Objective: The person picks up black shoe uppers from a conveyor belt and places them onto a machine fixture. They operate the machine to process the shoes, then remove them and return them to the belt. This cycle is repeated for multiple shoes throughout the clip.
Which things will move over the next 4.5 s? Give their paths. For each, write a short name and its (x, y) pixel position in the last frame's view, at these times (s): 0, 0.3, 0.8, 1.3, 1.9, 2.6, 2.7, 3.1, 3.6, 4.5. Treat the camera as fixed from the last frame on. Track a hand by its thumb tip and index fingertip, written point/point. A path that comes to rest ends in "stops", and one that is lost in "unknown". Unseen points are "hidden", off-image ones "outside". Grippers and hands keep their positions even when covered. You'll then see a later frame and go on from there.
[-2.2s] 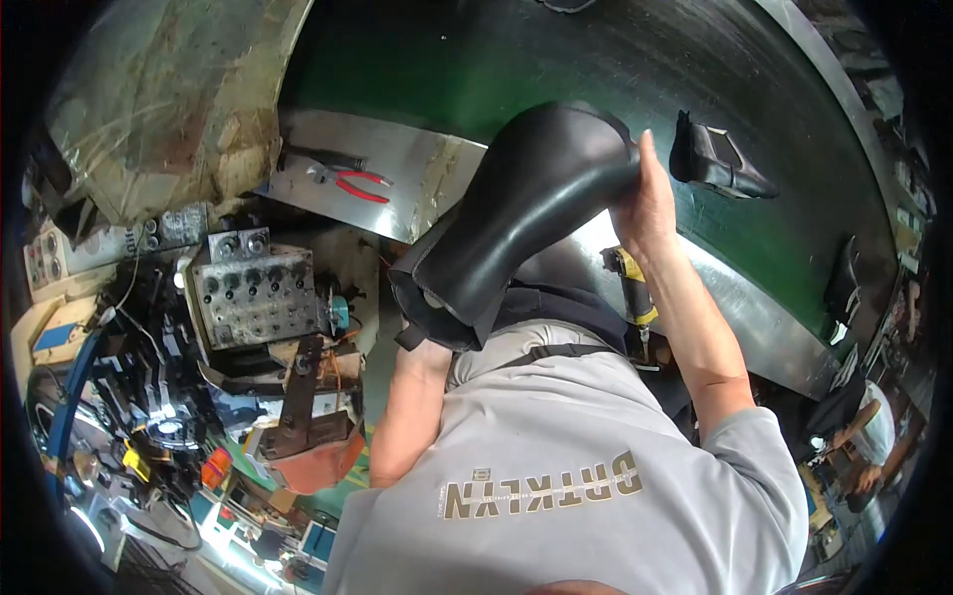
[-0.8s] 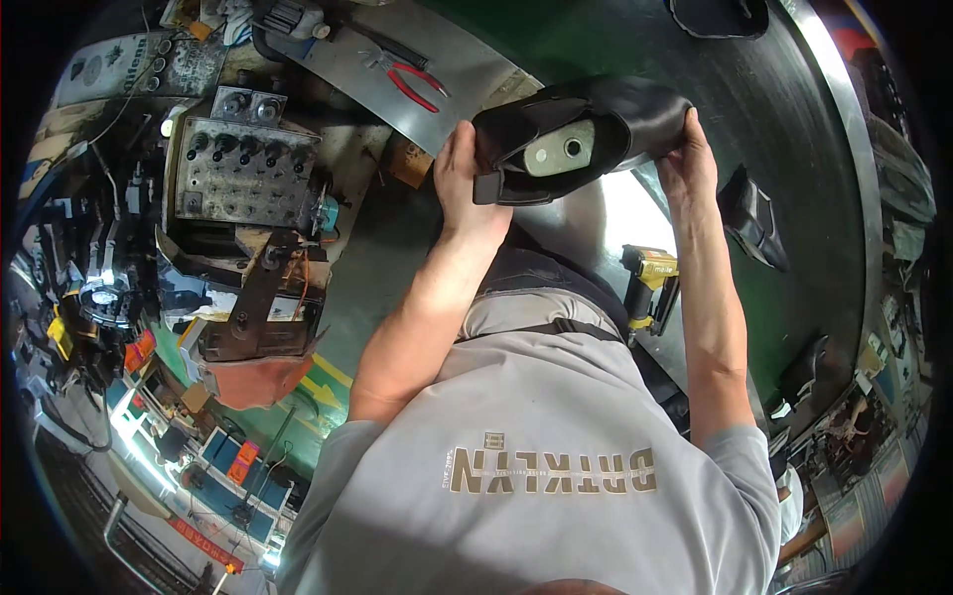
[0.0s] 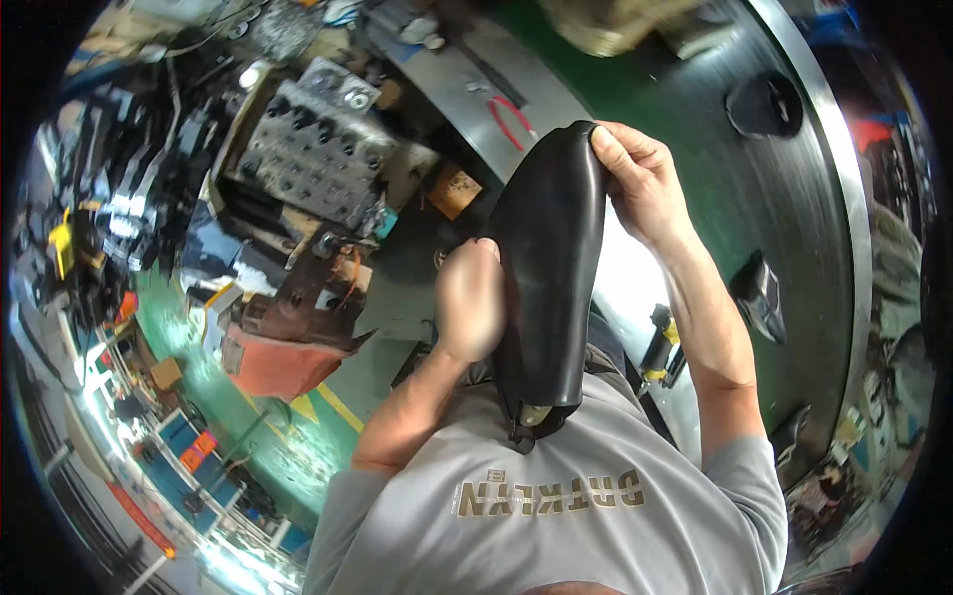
black leather boot upper on a green last: (548, 275) (330, 295) (175, 320) (145, 257) (141, 251) (160, 237) (156, 239) (152, 243) (124, 263) (163, 242)
left hand: (487, 242)/(490, 273) (301, 280)/(330, 298) (172, 324)/(181, 310) (137, 272)/(147, 256) (134, 265)/(142, 246) (145, 261)/(155, 242) (149, 261)/(160, 256) (150, 269)/(158, 263) (116, 290)/(131, 285) (170, 268)/(173, 243)
right hand: (598, 134)/(576, 132) (313, 132)/(327, 143) (156, 236)/(168, 259) (148, 214)/(152, 217) (137, 212)/(142, 221) (161, 190)/(163, 203) (160, 192)/(162, 205) (152, 203)/(158, 213) (158, 212)/(164, 236) (175, 216)/(173, 229)

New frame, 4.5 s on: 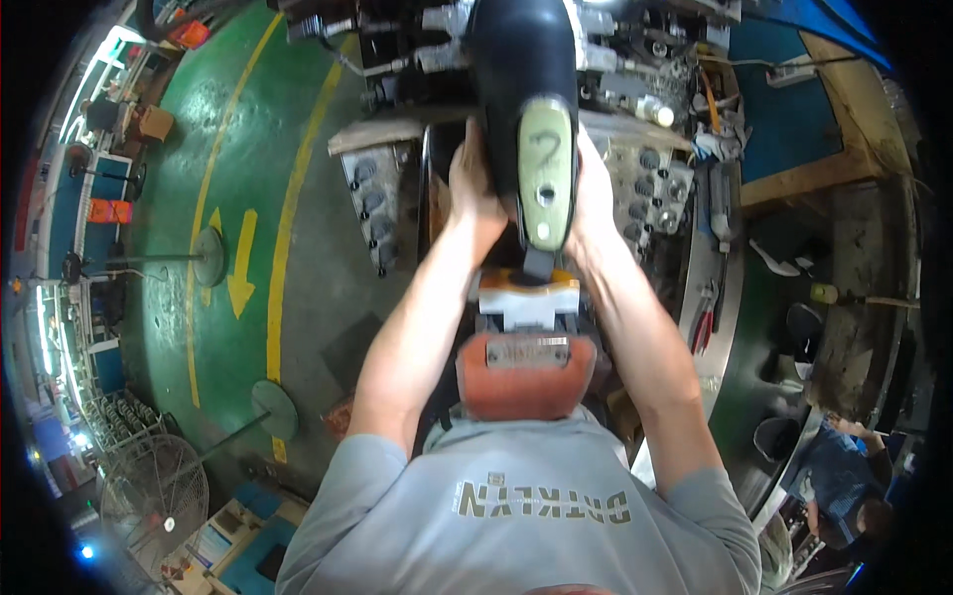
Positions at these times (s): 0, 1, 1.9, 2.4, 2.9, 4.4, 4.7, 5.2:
left hand: (469, 123)/(504, 113) (395, 184)/(403, 175) (393, 262)/(387, 251) (407, 271)/(420, 267) (409, 293)/(427, 295) (697, 404)/(690, 401) (720, 419)/(716, 417) (778, 434)/(768, 439)
right hand: (578, 126)/(544, 119) (653, 188)/(642, 182) (663, 266)/(651, 268) (624, 314)/(633, 312) (586, 346)/(596, 335) (719, 473)/(715, 468) (750, 460)/(744, 461) (734, 454)/(746, 444)

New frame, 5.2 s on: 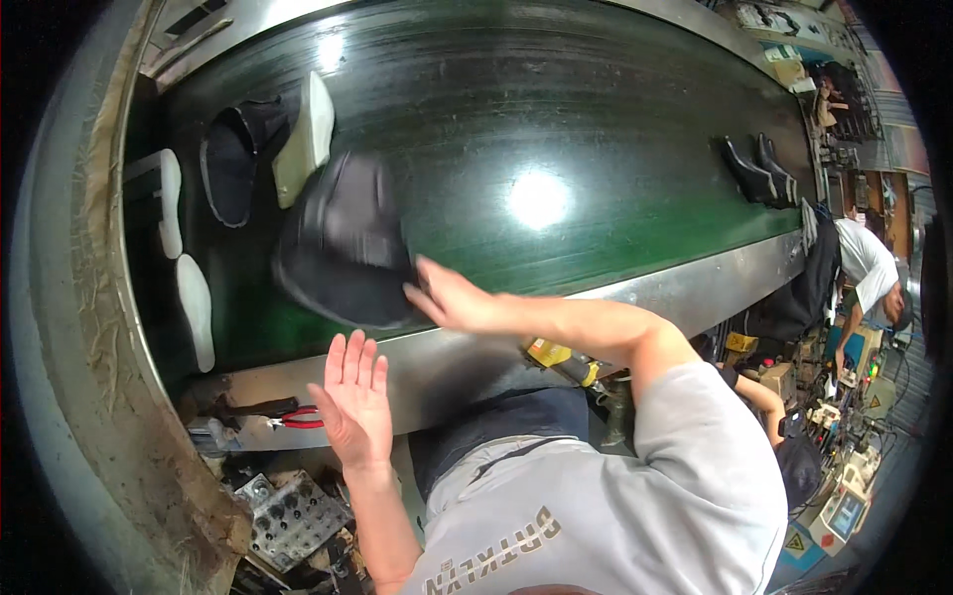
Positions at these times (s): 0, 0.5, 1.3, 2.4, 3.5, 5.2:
black leather boot upper: (350, 245) (355, 448) (372, 491) (428, 479) (409, 484) outside
pale green shoe last: (304, 143) (304, 143) (446, 261) (438, 438) (434, 490) outside
left hand: (310, 380)/(338, 340) (340, 483)/(334, 446) (384, 491)/(381, 494) (386, 480)/(396, 451) (381, 475)/(388, 464) outside
right hand: (417, 295)/(394, 265) (329, 171)/(353, 144) (425, 199)/(435, 174) (490, 294)/(453, 288) (438, 311)/(427, 305) outside

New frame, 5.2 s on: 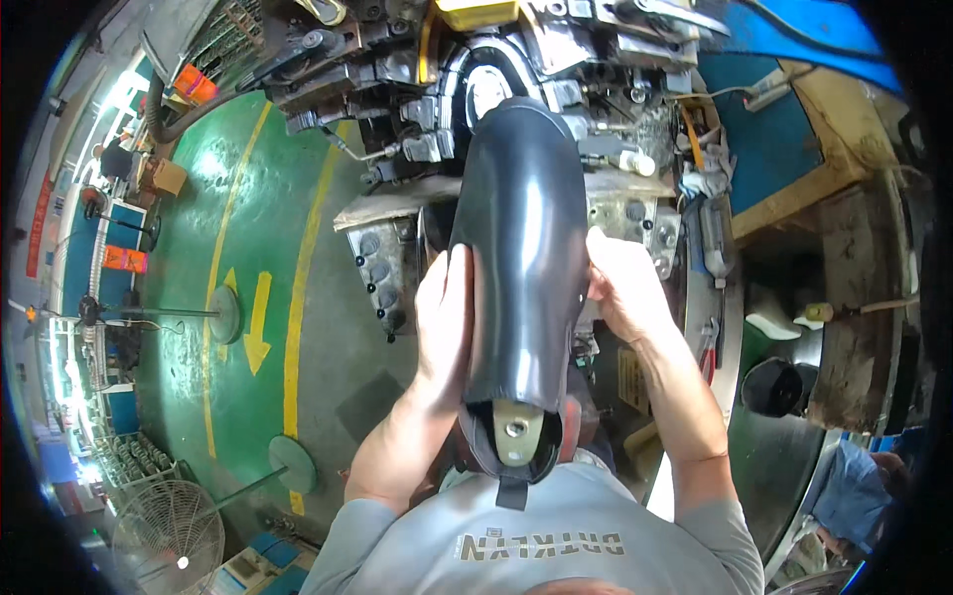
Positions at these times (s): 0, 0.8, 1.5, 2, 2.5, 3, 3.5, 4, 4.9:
black leather boot upper: (520, 283) (507, 188) (523, 183) (516, 174) (515, 172) (517, 187) (495, 212) (491, 197) (506, 177)
pale green shoe last: (517, 424) (504, 260) (512, 270) (499, 261) (506, 265) (521, 278) (516, 248) (515, 237) (514, 269)
left hand: (471, 257)/(490, 262) (446, 152)/(472, 155) (444, 165)/(474, 169) (511, 196)/(523, 182) (502, 190)/(532, 205) (442, 215)/(479, 208) (451, 201)/(483, 196) (448, 203)/(482, 197) (388, 314)/(376, 305)
right hand: (594, 236)/(574, 263) (555, 144)/(541, 149) (561, 151)/(548, 163) (554, 162)/(515, 164) (560, 193)/(519, 196) (544, 210)/(511, 208) (549, 191)/(509, 186) (552, 192)/(508, 187) (649, 295)/(640, 295)

